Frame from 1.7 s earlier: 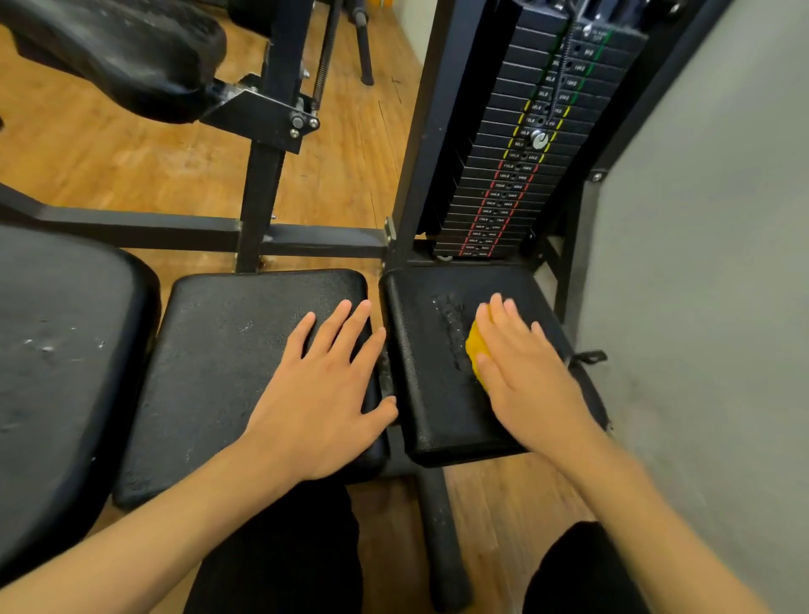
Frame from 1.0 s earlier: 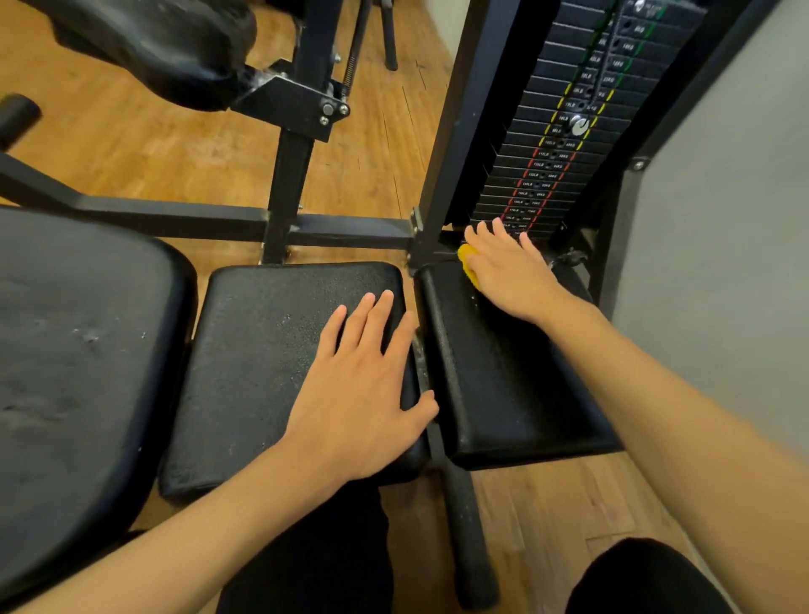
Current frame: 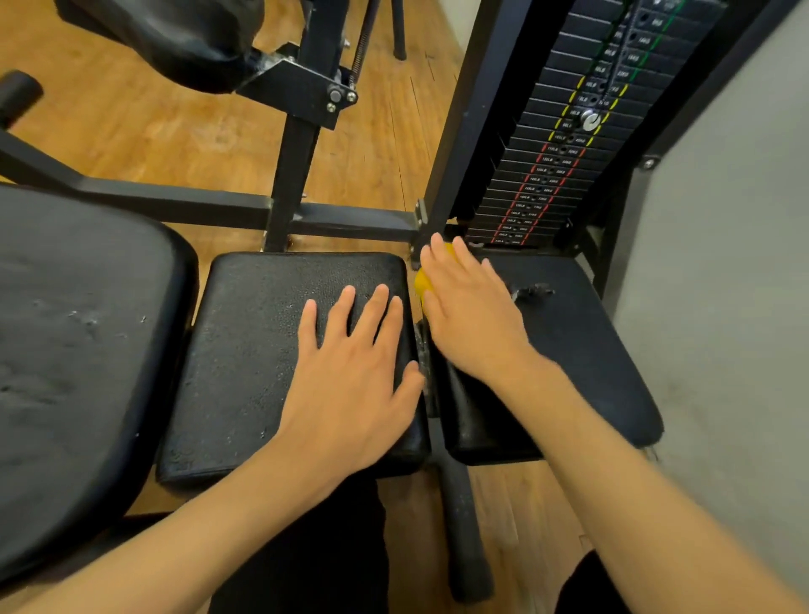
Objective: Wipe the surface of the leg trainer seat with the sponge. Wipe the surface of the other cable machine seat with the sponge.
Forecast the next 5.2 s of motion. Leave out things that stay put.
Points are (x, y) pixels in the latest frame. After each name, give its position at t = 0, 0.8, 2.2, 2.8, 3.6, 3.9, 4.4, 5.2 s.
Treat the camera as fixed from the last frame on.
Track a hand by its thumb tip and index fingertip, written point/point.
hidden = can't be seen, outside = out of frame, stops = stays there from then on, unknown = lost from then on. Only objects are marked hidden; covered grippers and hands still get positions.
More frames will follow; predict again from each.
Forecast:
yellow sponge with black strap: (426, 279) (449, 286) (555, 399) (552, 390) (547, 378) (488, 396) outside hidden
left hand: (414, 358)/(395, 296) (411, 356)/(395, 300) (412, 359)/(395, 304) (413, 351)/(394, 297) (416, 351)/(396, 296) (418, 350)/(398, 299) outside unknown
right hand: (431, 291)/(427, 250) (416, 332)/(429, 269) (567, 404)/(560, 362) (436, 318)/(443, 265) (549, 373)/(538, 347) (458, 379)/(478, 385) outside unknown

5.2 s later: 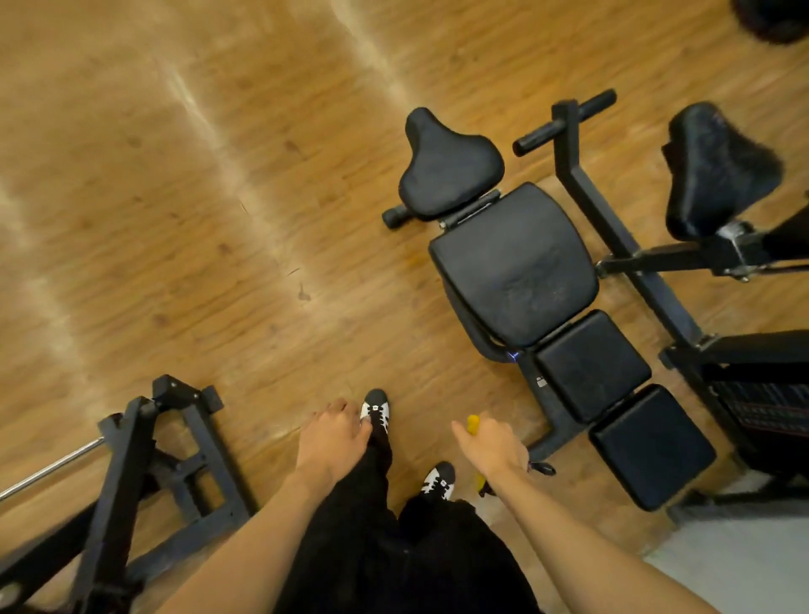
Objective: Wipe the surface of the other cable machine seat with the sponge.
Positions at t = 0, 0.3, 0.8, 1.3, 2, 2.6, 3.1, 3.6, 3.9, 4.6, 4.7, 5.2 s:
yellow sponge with black strap: (474, 425) (477, 346) (451, 191) (419, 108) outside outside outside outside outside (734, 84) (730, 110) (687, 183)
left hand: (365, 415)/(356, 416) (331, 357)/(324, 369) (304, 174)/(304, 196) (284, 52)/(278, 75) outside outside outside outside outside (801, 68)/(789, 75) (783, 90)/(774, 105) (729, 144)/(724, 174)
right hand: (455, 418)/(477, 428) (459, 340)/(480, 356) (432, 183)/(454, 198) (402, 93)/(426, 115) outside outside outside outside outside (743, 92)/(727, 95) (736, 117)/(727, 119) (691, 183)/(685, 193)

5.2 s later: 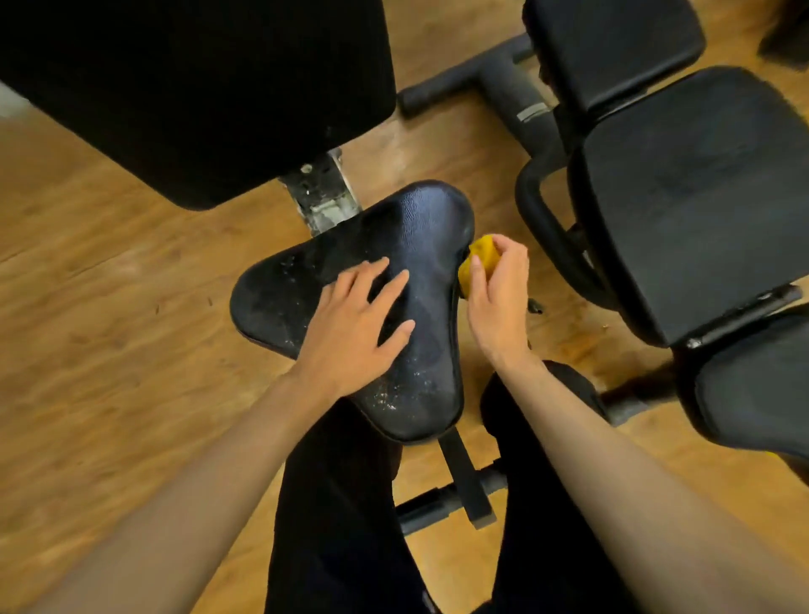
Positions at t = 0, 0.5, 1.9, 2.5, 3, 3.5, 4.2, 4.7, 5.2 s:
yellow sponge with black strap: (479, 263) (477, 237) (470, 237) (464, 245) (470, 209) (460, 240) (447, 334) (436, 352) (464, 375)
left hand: (408, 321)/(400, 275) (411, 311)/(410, 258) (409, 313)/(419, 265) (411, 310)/(419, 265) (411, 311)/(419, 264) (410, 312)/(420, 266) (409, 312)/(421, 269) (408, 310)/(420, 267) (408, 311)/(419, 263)
right hand: (480, 258)/(486, 245) (488, 231)/(481, 196) (468, 241)/(478, 205) (464, 247)/(461, 215) (469, 215)/(471, 180) (460, 245)/(458, 211) (449, 340)/(439, 314) (446, 353)/(425, 333) (469, 380)/(465, 352)

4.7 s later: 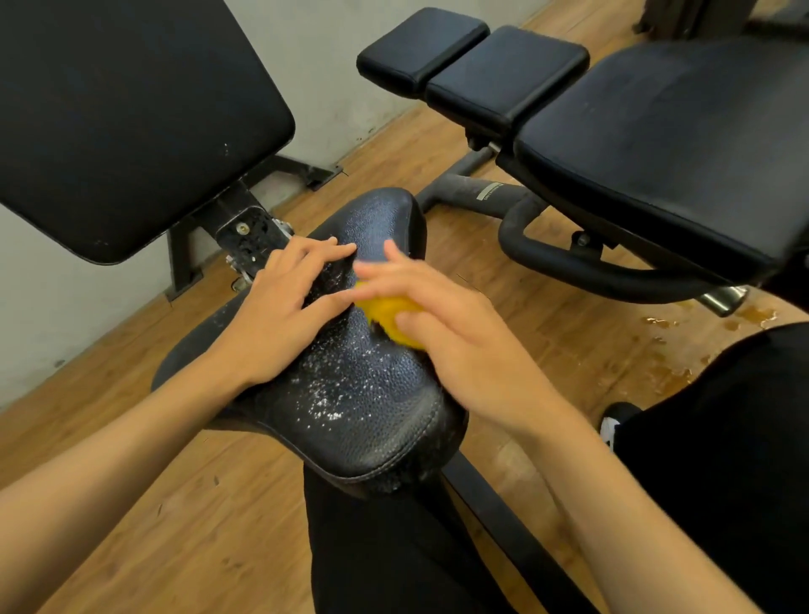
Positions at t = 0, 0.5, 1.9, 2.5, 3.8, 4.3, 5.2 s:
yellow sponge with black strap: (393, 317) (442, 331) (386, 386) (391, 236) (349, 276) (344, 205) (347, 297)
left hand: (347, 287)/(356, 244) (347, 288)/(356, 245) (348, 292)/(356, 248) (345, 286)/(349, 250) (292, 298)/(304, 264) (288, 312)/(296, 270) (286, 320)/(294, 274)
right hand: (408, 313)/(362, 286) (454, 336)/(424, 287) (371, 388)/(356, 322) (385, 234)/(376, 202) (350, 284)/(321, 246) (341, 202)/(334, 186) (351, 300)/(319, 267)

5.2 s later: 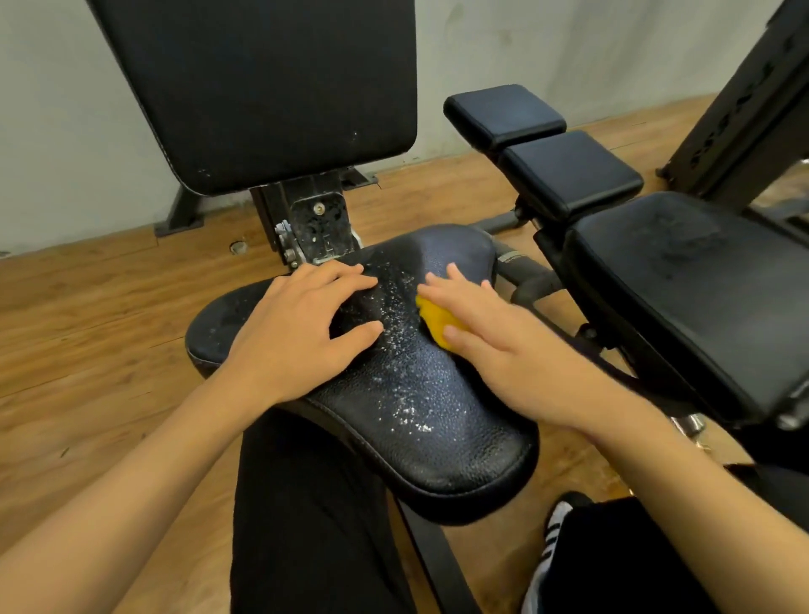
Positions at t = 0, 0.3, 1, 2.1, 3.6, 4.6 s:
yellow sponge with black strap: (439, 319) (457, 348) (432, 263) (413, 318) (405, 225) (280, 279)
left hand: (380, 320)/(379, 276) (383, 321)/(380, 278) (383, 321)/(381, 279) (382, 317)/(377, 282) (375, 317)/(369, 293) (369, 319)/(371, 293)
right hand: (445, 324)/(420, 282) (454, 343)/(429, 301) (443, 258)/(434, 231) (420, 321)/(396, 267) (404, 225)/(407, 233) (280, 271)/(267, 279)

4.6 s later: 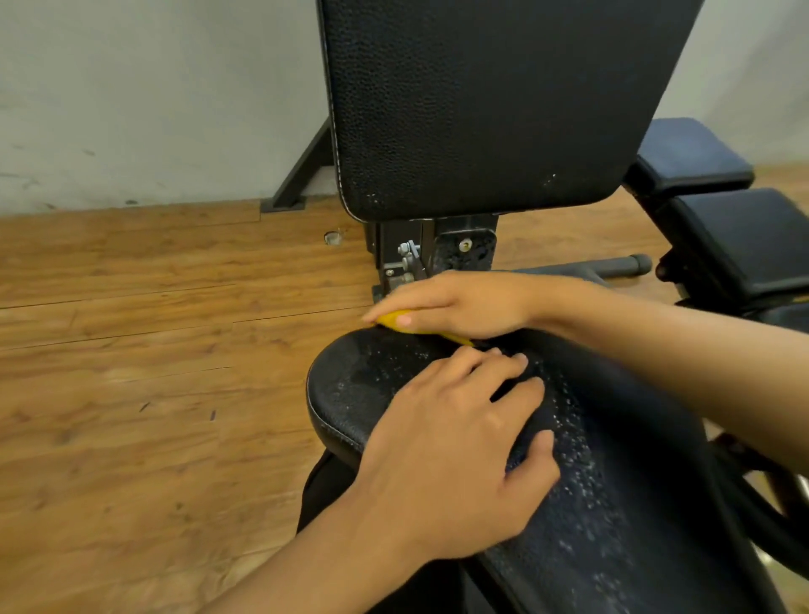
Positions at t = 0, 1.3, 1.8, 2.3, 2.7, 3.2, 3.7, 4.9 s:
yellow sponge with black strap: (411, 324) (614, 403) outside (635, 540) (589, 380) (641, 495) (570, 377) (604, 413)
left hand: (544, 434)/(535, 384) (553, 426)/(542, 382) (553, 434)/(536, 378) (535, 412)/(534, 373) (533, 412)/(534, 373) (551, 430)/(536, 375) (527, 408)/(530, 372) (666, 449)/(572, 342)
right hand: (416, 318)/(394, 318) (627, 402)/(580, 355) outside/(616, 586) (664, 562)/(613, 449) (610, 380)/(595, 326) (673, 508)/(638, 395) (580, 392)/(588, 318) (597, 362)/(590, 317)

